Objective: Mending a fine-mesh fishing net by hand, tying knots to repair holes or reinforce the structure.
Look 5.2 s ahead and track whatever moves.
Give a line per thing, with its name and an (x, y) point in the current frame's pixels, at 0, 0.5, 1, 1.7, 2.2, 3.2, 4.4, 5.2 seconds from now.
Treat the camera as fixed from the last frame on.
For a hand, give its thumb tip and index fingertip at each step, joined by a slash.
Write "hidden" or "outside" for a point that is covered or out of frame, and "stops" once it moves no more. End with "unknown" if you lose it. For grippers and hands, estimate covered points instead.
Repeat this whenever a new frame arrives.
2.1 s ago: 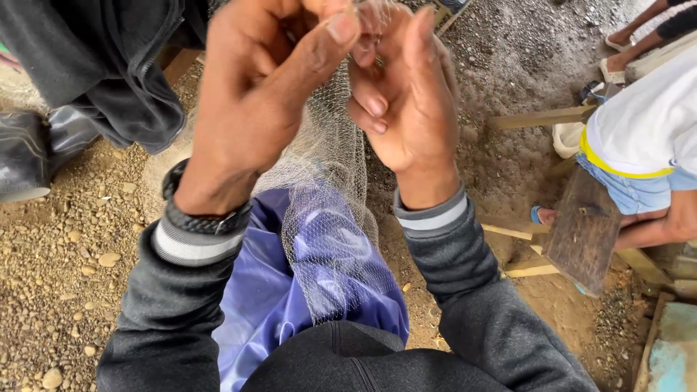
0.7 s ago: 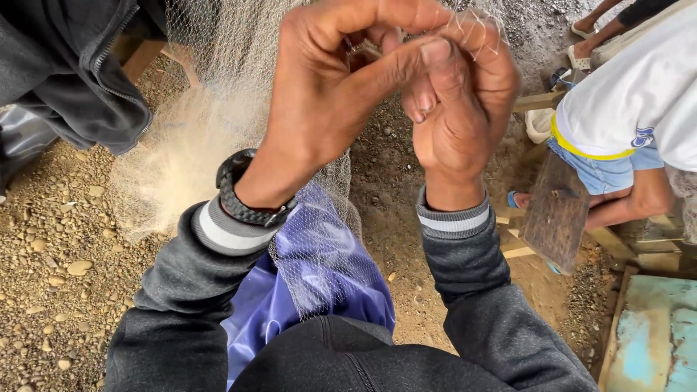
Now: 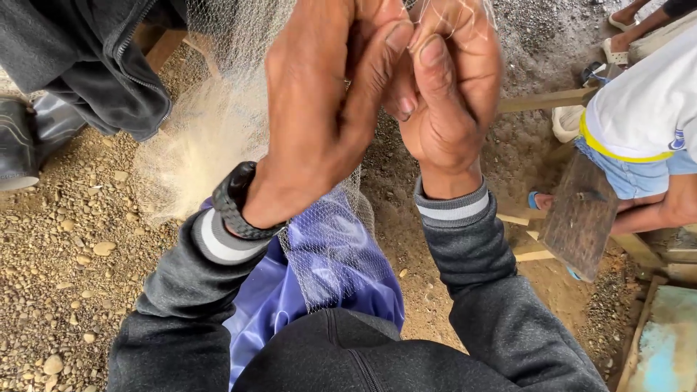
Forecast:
fine-mesh white fishing net: (242, 98) (236, 104) (313, 143) (266, 97) (257, 107) (252, 102) (319, 146) (242, 108)
left hand: (398, 23)/(385, 51) (371, 34)/(368, 35) (337, 6)/(327, 37) (444, 46)/(441, 67) (410, 50)/(406, 54) (418, 55)/(418, 72) (322, 7)/(358, 37) (373, 45)/(376, 52)
right hand: (429, 48)/(417, 56) (410, 39)/(400, 64) (400, 15)/(394, 38) (460, 61)/(453, 58) (441, 55)/(429, 73) (439, 55)/(436, 49) (395, 38)/(389, 52) (404, 52)/(395, 72)

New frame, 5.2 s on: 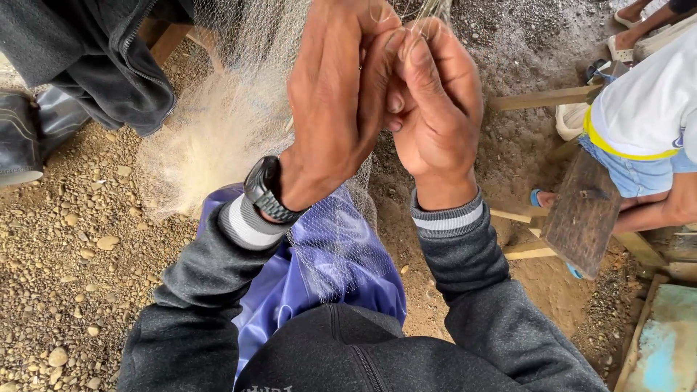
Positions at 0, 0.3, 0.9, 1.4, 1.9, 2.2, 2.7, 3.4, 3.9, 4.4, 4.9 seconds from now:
fine-mesh white fishing net: (253, 98) (248, 99) (331, 152) (244, 92) (235, 88) (243, 97) (212, 96) (244, 94) (250, 102) (238, 98) (225, 99)
left hand: (387, 34)/(389, 42) (383, 34)/(386, 42) (362, 18)/(368, 32) (437, 47)/(440, 15) (421, 49)/(423, 63) (404, 34)/(401, 54) (374, 35)/(381, 46) (436, 39)/(436, 54) (410, 46)/(414, 59) (397, 42)/(389, 60) (411, 72)/(406, 77)
right hand: (417, 43)/(406, 64) (414, 43)/(411, 69) (433, 22)/(399, 29) (440, 49)/(436, 43) (445, 42)/(435, 52) (433, 61)/(422, 67) (453, 15)/(409, 34) (456, 47)/(450, 51) (442, 61)/(432, 71) (456, 56)/(410, 47) (413, 47)/(417, 40)

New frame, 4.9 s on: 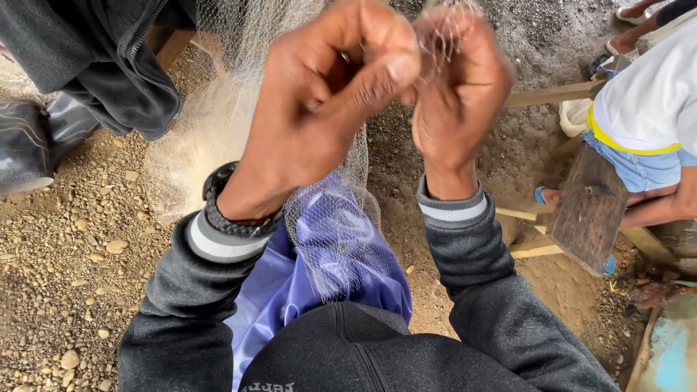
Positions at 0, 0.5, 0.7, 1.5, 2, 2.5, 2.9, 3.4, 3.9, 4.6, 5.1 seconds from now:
fine-mesh white fishing net: (234, 98) (222, 94) (229, 95) (334, 163) (320, 150) (314, 154) (169, 121) (194, 114) (174, 119) (184, 120) (302, 157)
left hand: (410, 66)/(405, 72) (390, 50)/(381, 61) (399, 73)/(397, 80) (376, 65)/(374, 73) (347, 56)/(344, 69) (329, 45)/(319, 67) (315, 30)/(319, 59) (331, 53)/(338, 55) (304, 41)/(305, 65) (345, 71)/(343, 77) (304, 50)/(306, 57)
right hand: (413, 46)/(416, 39) (401, 64)/(401, 51) (396, 53)/(415, 50) (392, 77)/(389, 75) (404, 77)/(391, 92) (362, 58)/(353, 46) (364, 62)/(363, 65) (372, 66)/(372, 78) (371, 61)/(353, 57) (369, 35)/(365, 39) (364, 34)/(336, 41)

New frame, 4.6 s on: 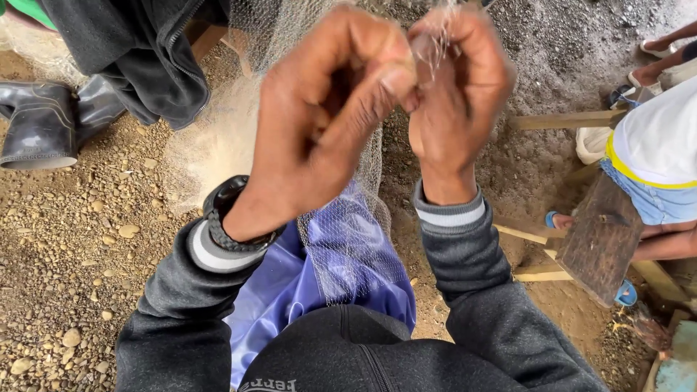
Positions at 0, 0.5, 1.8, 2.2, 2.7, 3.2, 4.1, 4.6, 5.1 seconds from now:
fine-mesh white fishing net: (240, 109) (348, 152) (292, 105) (281, 99) (270, 109) (247, 107) (282, 102) (292, 109) (272, 110)
left hand: (404, 73)/(400, 79) (374, 51)/(369, 58) (477, 75)/(482, 40) (460, 63)/(460, 83) (430, 40)/(417, 65) (393, 38)/(393, 52) (459, 59)/(461, 57) (459, 52)/(451, 70) (419, 54)/(420, 64)
right hand: (416, 43)/(412, 47) (417, 41)/(389, 46) (477, 76)/(474, 67) (473, 60)/(469, 59) (451, 61)/(442, 66) (483, 25)/(413, 50) (459, 65)/(465, 59) (474, 74)/(465, 74) (516, 38)/(431, 55)

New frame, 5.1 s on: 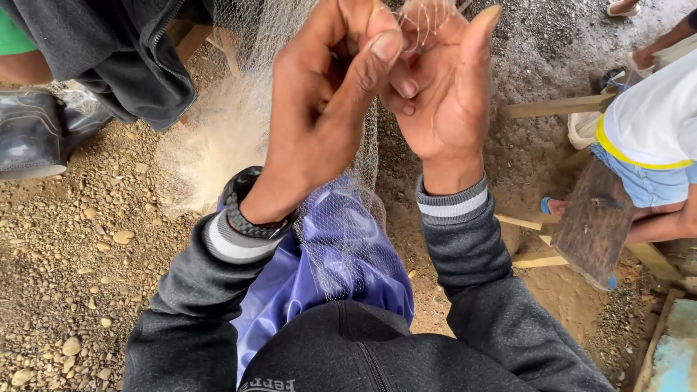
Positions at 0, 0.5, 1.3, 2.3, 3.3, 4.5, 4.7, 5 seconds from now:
fine-mesh white fishing net: (248, 103) (249, 100) (267, 104) (238, 110) (323, 146) (221, 112) (210, 117) (214, 119)
left hand: (389, 39)/(394, 50) (427, 47)/(410, 46) (408, 38)/(399, 46) (388, 46)/(389, 61) (333, 10)/(349, 39) (343, 19)/(346, 35) (335, 18)/(337, 41) (352, 31)/(347, 46)
right hand: (491, 20)/(408, 42) (439, 52)/(433, 50) (440, 52)/(426, 62) (403, 49)/(407, 48) (387, 35)/(383, 41) (393, 25)/(383, 56) (398, 28)/(363, 34) (375, 33)/(375, 34)

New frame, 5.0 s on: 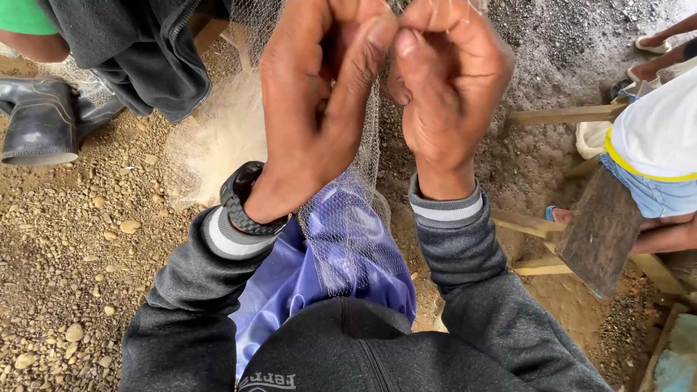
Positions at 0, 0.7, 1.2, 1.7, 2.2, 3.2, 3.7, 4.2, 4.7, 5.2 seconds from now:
fine-mesh white fishing net: (242, 109) (344, 136) (354, 149) (350, 144) (241, 112) (239, 111) (260, 100) (282, 97) (288, 96) (290, 97)
left hand: (384, 27)/(376, 43) (365, 9)/(352, 52) (416, 20)/(411, 31) (404, 18)/(412, 62) (375, 12)/(369, 21) (386, 11)/(379, 21) (413, 67)/(413, 23) (445, 36)/(450, 47) (468, 30)/(467, 59) (450, 30)/(442, 51)
right hand: (402, 31)/(400, 32) (427, 8)/(419, 29) (419, 30)/(406, 27) (433, 15)/(421, 21) (412, 30)/(404, 38) (425, 32)/(418, 36) (454, 47)/(450, 51) (459, 43)/(453, 45) (486, 43)/(480, 43) (499, 35)/(463, 57)

